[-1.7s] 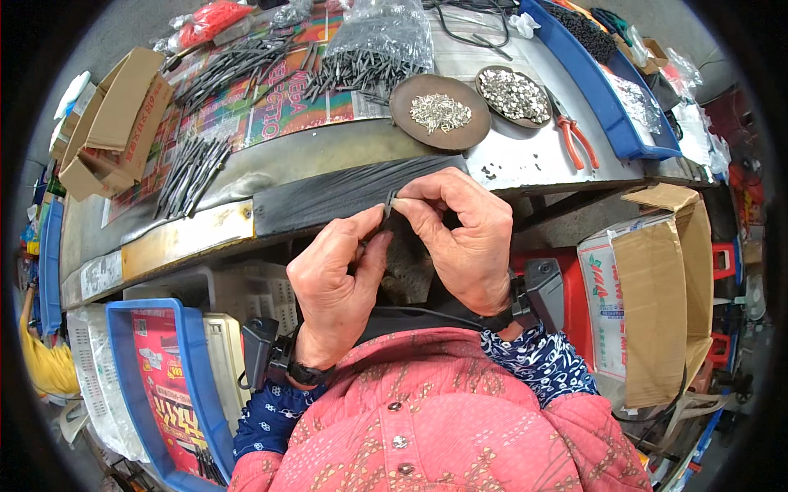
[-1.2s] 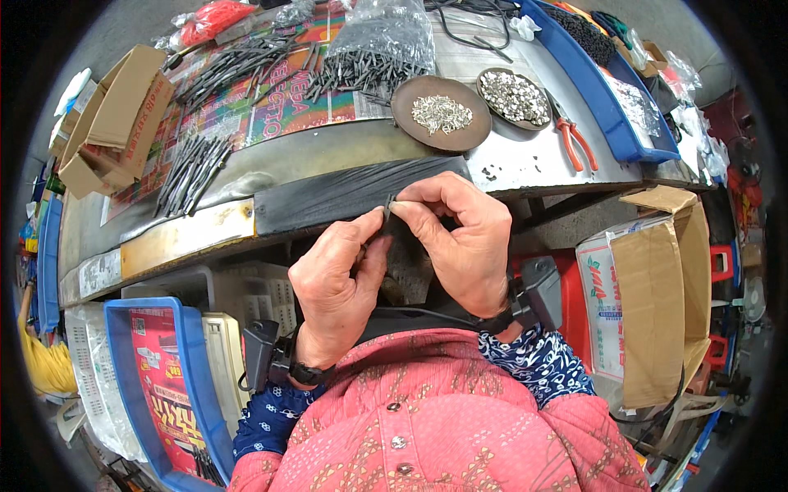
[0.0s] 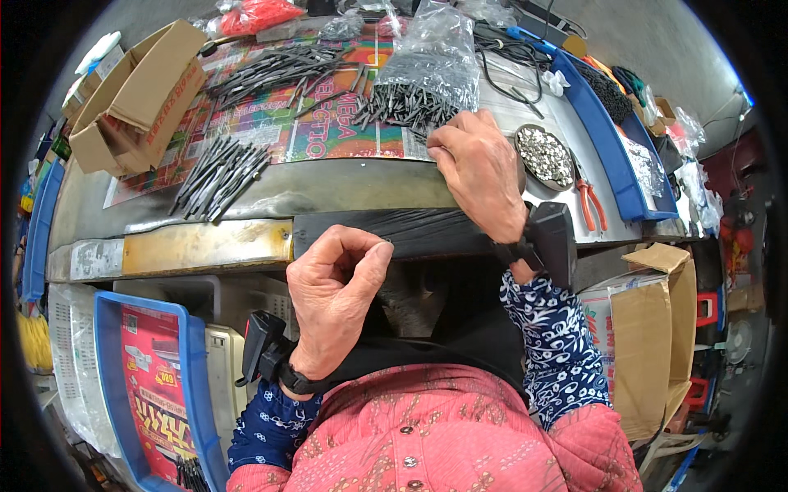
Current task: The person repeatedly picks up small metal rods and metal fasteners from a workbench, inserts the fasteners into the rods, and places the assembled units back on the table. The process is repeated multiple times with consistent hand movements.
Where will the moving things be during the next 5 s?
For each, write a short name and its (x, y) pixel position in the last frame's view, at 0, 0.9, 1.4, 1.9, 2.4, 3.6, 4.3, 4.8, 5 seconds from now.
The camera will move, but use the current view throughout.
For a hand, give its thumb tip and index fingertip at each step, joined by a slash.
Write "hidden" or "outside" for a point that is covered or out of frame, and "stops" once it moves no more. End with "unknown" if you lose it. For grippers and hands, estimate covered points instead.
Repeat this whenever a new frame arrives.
long dark rod: hidden (381, 238) (397, 255) (422, 266) (446, 276) (441, 279) (445, 275) stops
short dark rod: hidden hidden (438, 190) (464, 265) (461, 269) stops
left hand: (387, 249)/(383, 251) (377, 248)/(375, 247) (395, 263)/(392, 263) (438, 283)/(425, 289) (439, 283)/(431, 287) (436, 287)/(431, 285) (442, 280)/(437, 283) stops
right hand: (437, 149)/(436, 143) (419, 150)/(425, 148) (445, 200)/(441, 179) (463, 261)/(470, 243) (470, 245)/(472, 241) (453, 250)/(463, 250) (455, 247)/(465, 246) (457, 242)/(461, 251) (455, 245)/(468, 257)

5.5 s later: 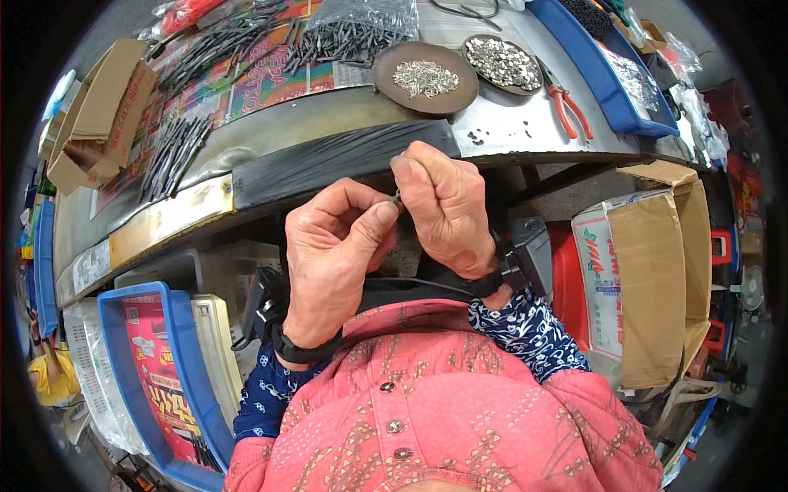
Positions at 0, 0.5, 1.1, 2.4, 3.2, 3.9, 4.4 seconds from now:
long dark rod: (395, 202) (375, 185) (363, 127) (391, 180) (401, 190) (401, 189) (386, 185)
short dark rod: (399, 194) (387, 168) (370, 114) (403, 151) (417, 163) (415, 170) (398, 157)
left hand: (392, 203)/(392, 213) (371, 190)/(374, 187) (364, 132)/(364, 130) (384, 187)/(388, 190) (397, 197)/(397, 203) (384, 187)/(388, 206) (374, 180)/(389, 184)
right hand: (389, 162)/(407, 182) (481, 112)/(488, 116) (551, 104)/(570, 90) (410, 179)/(402, 167) (415, 180)/(404, 185) (412, 187)/(401, 182) (420, 174)/(415, 169)

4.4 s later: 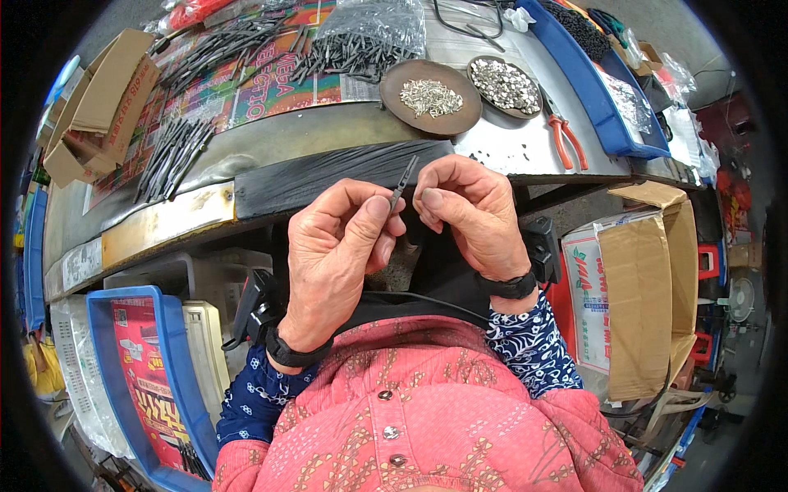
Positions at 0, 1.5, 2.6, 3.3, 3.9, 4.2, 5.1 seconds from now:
long dark rod: (393, 203) (406, 215) (412, 222) (414, 220) (415, 221) (403, 217) (363, 133)
short dark rod: (406, 176) (420, 189) (428, 199) (427, 204) (427, 206) (416, 203) (372, 119)
left hand: (382, 198)/(395, 202) (393, 213)/(399, 224) (403, 223)/(406, 229) (400, 217)/(407, 231) (400, 219)/(403, 232) (394, 217)/(391, 228) (359, 136)/(363, 136)
right hand: (425, 194)/(420, 188) (414, 213)/(410, 206) (421, 219)/(417, 208) (418, 223)/(414, 213) (416, 227)/(414, 215) (441, 206)/(441, 195) (565, 132)/(581, 117)

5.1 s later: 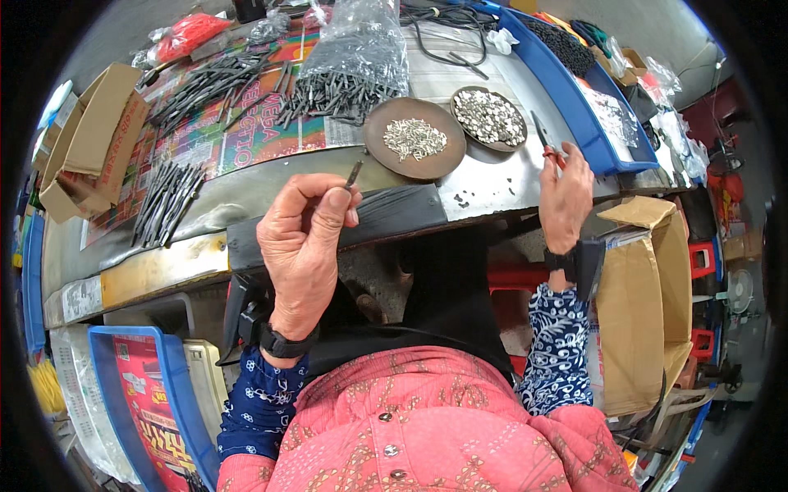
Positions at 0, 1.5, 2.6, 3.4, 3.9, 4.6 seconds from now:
long dark rod: (347, 187) (345, 196) (373, 225) (386, 239) (386, 247) (386, 255)
short dark rod: (355, 172) (352, 184) (382, 213) (401, 220) stops
orange-handled pliers: (552, 154) (547, 128) (549, 149) stops
small silver cap fastener: hidden hidden hidden hidden (437, 203) (390, 253)
left hand: (343, 192)/(347, 189) (340, 198)/(344, 195) (369, 226)/(369, 230) (377, 248)/(382, 230) (381, 258)/(385, 236) (379, 266)/(386, 243)
right hand: (551, 158)/(567, 141) (534, 144)/(547, 138) (489, 155)/(495, 136) (492, 150)/(499, 145) (445, 208)/(447, 200) (394, 259)/(399, 242)

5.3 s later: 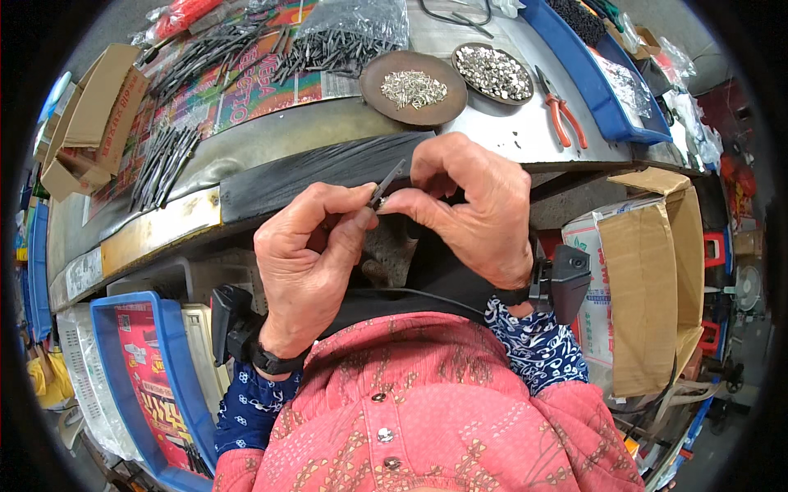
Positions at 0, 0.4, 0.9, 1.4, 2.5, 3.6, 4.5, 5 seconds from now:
long dark rod: (373, 204) (363, 197) (358, 199) (343, 200) hidden (330, 147) hidden hidden
short dark rod: (390, 178) (375, 170) (369, 170) (356, 167) (349, 166) (339, 140) hidden hidden
small silver cap fastener: (382, 202) (371, 195) (367, 194) hidden hidden hidden hidden hidden
left hand: (365, 213)/(372, 196) (359, 210)/(363, 192) (351, 208)/(356, 192) (338, 210)/(343, 193) (333, 214)/(335, 199) (311, 178)/(318, 168) (166, 162)/(164, 157) (165, 155)/(165, 149)
right hand: (384, 200)/(415, 167) (373, 199)/(383, 184) (366, 191)/(386, 146) (337, 187)/(374, 115) (332, 188)/(352, 192) (358, 156)/(378, 162) (417, 139)/(429, 141) (420, 131)/(430, 103)

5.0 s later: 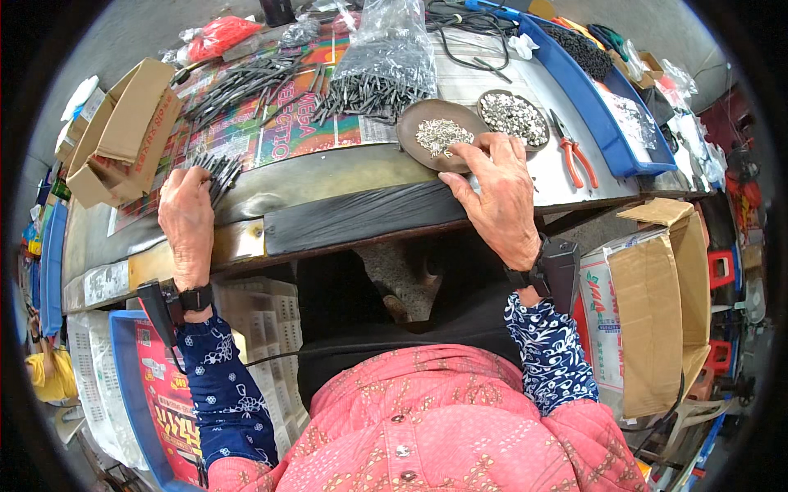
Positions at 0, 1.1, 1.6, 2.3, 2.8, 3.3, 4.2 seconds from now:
long dark rod: (286, 108) (286, 108) (295, 100) (394, 201) (412, 232) stops
small silver pin fastener: hidden hidden hidden (431, 204) (418, 218) (416, 220) (412, 224)
left hand: (203, 181)/(203, 175) (260, 121)/(256, 117) (282, 108)/(275, 103) (384, 220)/(385, 210) (406, 250)/(407, 237) (403, 254)/(401, 235) (401, 251)/(401, 234)
right hand: (450, 177)/(459, 152) (456, 176)/(452, 166) (456, 175)/(460, 168) (438, 210)/(441, 195) (429, 220)/(428, 208) (424, 224)/(428, 214) (417, 230)/(411, 215)

